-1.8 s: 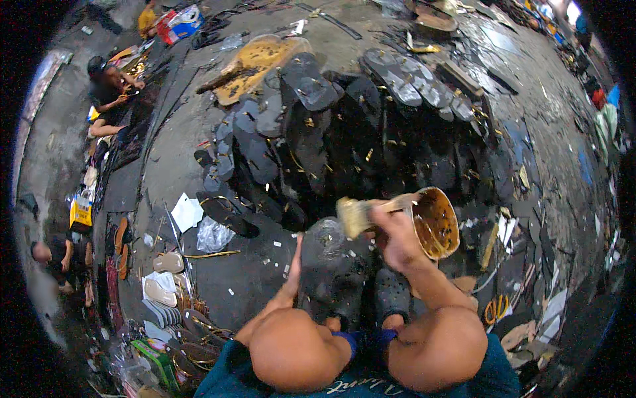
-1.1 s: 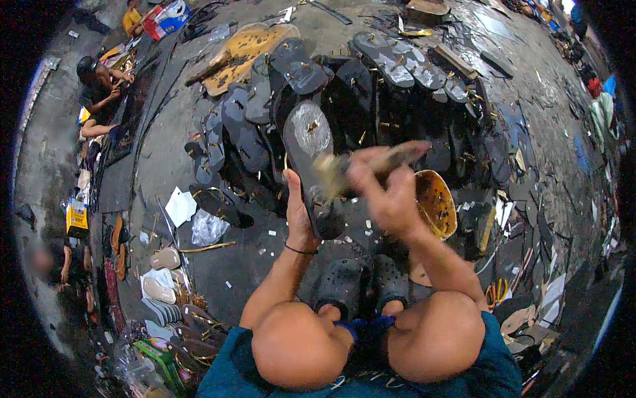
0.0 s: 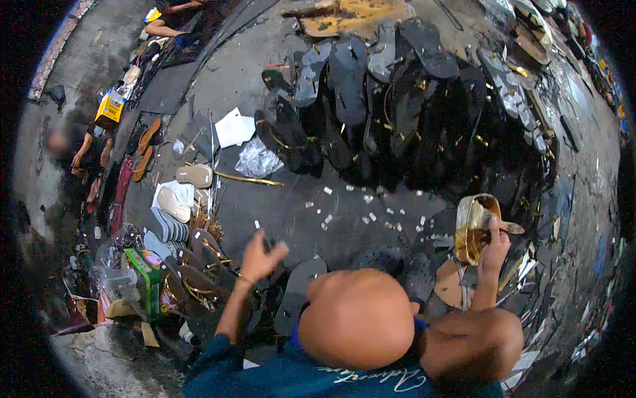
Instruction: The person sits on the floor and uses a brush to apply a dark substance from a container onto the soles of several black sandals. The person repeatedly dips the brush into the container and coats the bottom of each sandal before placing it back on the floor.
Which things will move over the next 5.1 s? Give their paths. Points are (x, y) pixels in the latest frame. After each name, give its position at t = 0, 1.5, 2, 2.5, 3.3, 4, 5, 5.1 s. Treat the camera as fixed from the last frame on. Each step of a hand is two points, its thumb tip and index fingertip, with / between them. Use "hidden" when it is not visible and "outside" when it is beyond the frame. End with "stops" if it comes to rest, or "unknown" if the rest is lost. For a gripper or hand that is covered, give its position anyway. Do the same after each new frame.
wooden-handled glue brush: (496, 224) (495, 214) (480, 173) (456, 203) (450, 183) (473, 170) (490, 99) (498, 118)
black sandal with gold straps: (298, 292) (395, 224) (418, 196) (425, 177) (421, 136) (419, 128) (492, 59) (488, 58)
left hand: (283, 247)/(267, 232) (413, 252)/(427, 229) (397, 157)/(417, 157) (402, 148)/(424, 155) (393, 132)/(414, 138) (391, 116)/(416, 129) (322, 261)/(313, 232) (327, 257)/(317, 228)
right hand: (493, 219)/(488, 216) (490, 211)/(489, 203) (470, 170)/(473, 164) (436, 206)/(446, 200) (436, 183)/(442, 176) (459, 168)/(457, 163) (495, 82)/(491, 88) (500, 105)/(491, 108)

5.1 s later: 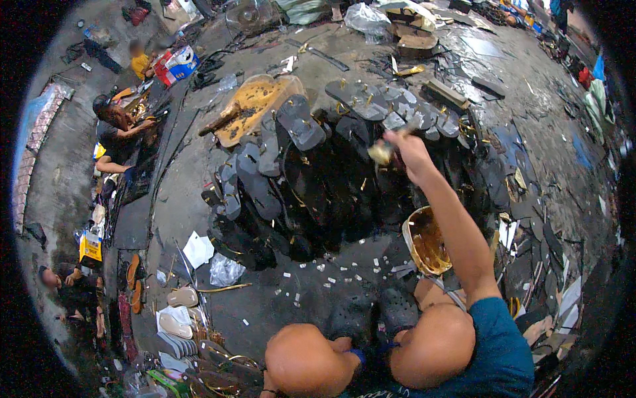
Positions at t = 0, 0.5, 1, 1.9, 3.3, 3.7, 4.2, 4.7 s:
wooden-handled glue brush: (393, 144) (433, 226) (451, 262) (363, 220) (380, 205) (357, 229) (400, 220) (429, 234)
black sandal with gold straps: hidden (240, 362) (322, 286) (346, 252) (312, 208) (309, 212) (261, 230) (329, 110)
left hand: (316, 328)/(297, 309) (364, 344)/(349, 306) (399, 349)/(386, 307) (321, 224)/(342, 216) (291, 206)/(326, 199) (276, 210)/(312, 202) (244, 244)/(260, 230) (306, 140)/(317, 134)
right hand: (387, 132)/(383, 139) (429, 233)/(434, 227) (448, 266)/(458, 260) (359, 228)/(363, 216) (367, 209)/(369, 205) (345, 239)/(348, 229) (388, 225)/(389, 215) (421, 239)/(421, 231)

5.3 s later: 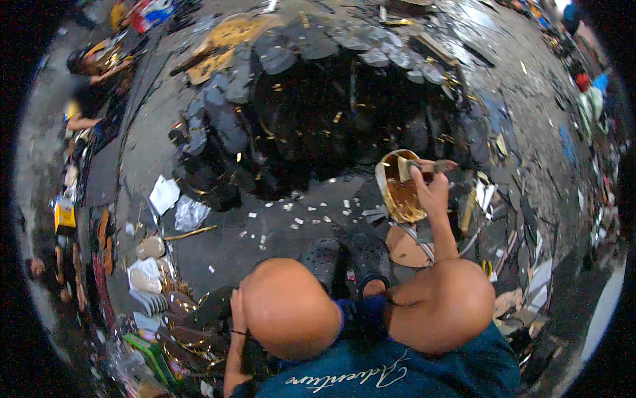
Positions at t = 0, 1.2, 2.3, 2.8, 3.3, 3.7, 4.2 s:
wooden-handled glue brush: (425, 167) (429, 177) (349, 159) (349, 131) (347, 136) (305, 190) (342, 189)
black sandal with gold straps: (213, 306) (340, 191) (306, 225) (272, 144) (270, 141) (266, 165) (166, 151)
left hand: (263, 300)/(257, 287) (359, 172)/(354, 173) (289, 188)/(324, 194) (236, 150)/(280, 142) (227, 143)/(276, 134) (239, 170)/(274, 165) (151, 177)/(165, 164)
right hand: (413, 171)/(418, 165) (414, 182)/(417, 172) (345, 158)/(338, 153) (323, 143)/(326, 137) (332, 145)/(336, 139) (291, 205)/(292, 195) (330, 199)/(330, 191)

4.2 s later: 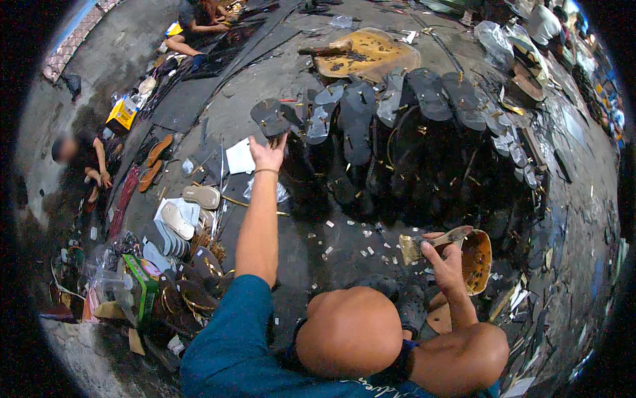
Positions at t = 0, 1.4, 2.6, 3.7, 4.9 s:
wooden-handled glue brush: (435, 242) (487, 293) (456, 220) (477, 211) (464, 236)
black sandal with gold straps: hidden (382, 248) (415, 242) (424, 173) (339, 200)
left hand: (249, 134)/(266, 129) (370, 250)/(363, 231) (397, 205)/(408, 210) (395, 162)/(421, 181) (321, 212)/(327, 201)
right hand: (423, 246)/(424, 239) (477, 295)/(484, 296) (441, 226)/(447, 219) (462, 209)/(465, 204) (450, 234)/(452, 228)

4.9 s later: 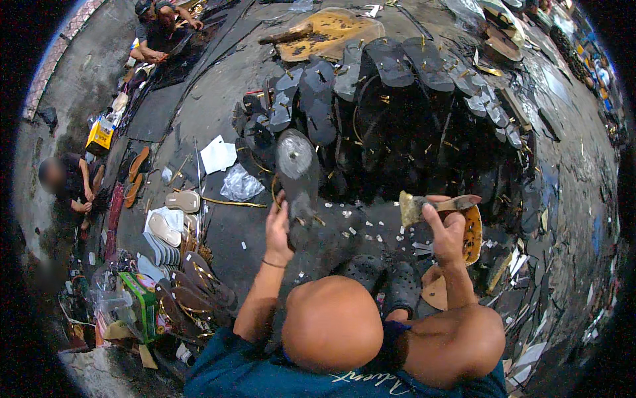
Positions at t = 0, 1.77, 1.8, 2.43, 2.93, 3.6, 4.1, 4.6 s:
wooden-handled glue brush: (439, 206) (466, 255) (466, 252) (431, 167) (436, 181) (447, 177) (382, 199) (409, 186)
black sandal with gold straps: hidden (333, 230) (330, 230) (380, 213) (396, 214) (365, 226) (374, 148) (374, 150)
left hand: (285, 202)/(291, 190) (348, 254)/(341, 232) (349, 255)/(340, 233) (360, 175)/(381, 176) (370, 180)/(383, 176) (371, 257)/(376, 247) (350, 149)/(391, 170) (347, 151)/(376, 166)
right hand: (423, 206)/(424, 199) (453, 266)/(454, 259) (454, 259)/(453, 252) (411, 179)/(416, 168) (415, 190)/(419, 181) (450, 177)/(439, 174) (370, 213)/(372, 200) (392, 191)/(397, 183)

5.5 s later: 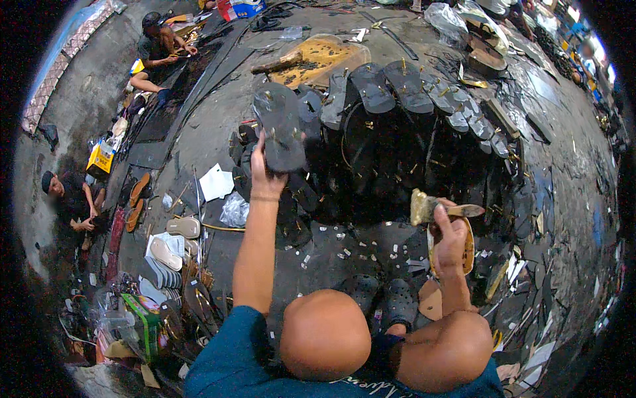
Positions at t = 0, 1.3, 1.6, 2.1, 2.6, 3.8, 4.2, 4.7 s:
wooden-handled glue brush: (445, 210) (454, 239) (479, 262) (463, 274) (445, 207) (407, 206) (400, 207) (382, 214)
black sandal with gold straps: hidden hidden (301, 274) (345, 275) (367, 243) (356, 225) (359, 174) (342, 174)
left hand: (263, 131)/(283, 124) (373, 332)/(378, 305) (397, 349)/(407, 324) (367, 309)/(370, 286) (363, 229)/(373, 228) (327, 218)/(354, 224) (343, 175)/(377, 192) (316, 170)/(349, 169)
right hand: (439, 208)/(436, 199) (449, 236)/(458, 233) (462, 267)/(470, 266) (451, 289)/(460, 284) (425, 210)/(430, 199) (393, 209)/(392, 203) (378, 216)/(379, 206) (364, 226)/(367, 212)

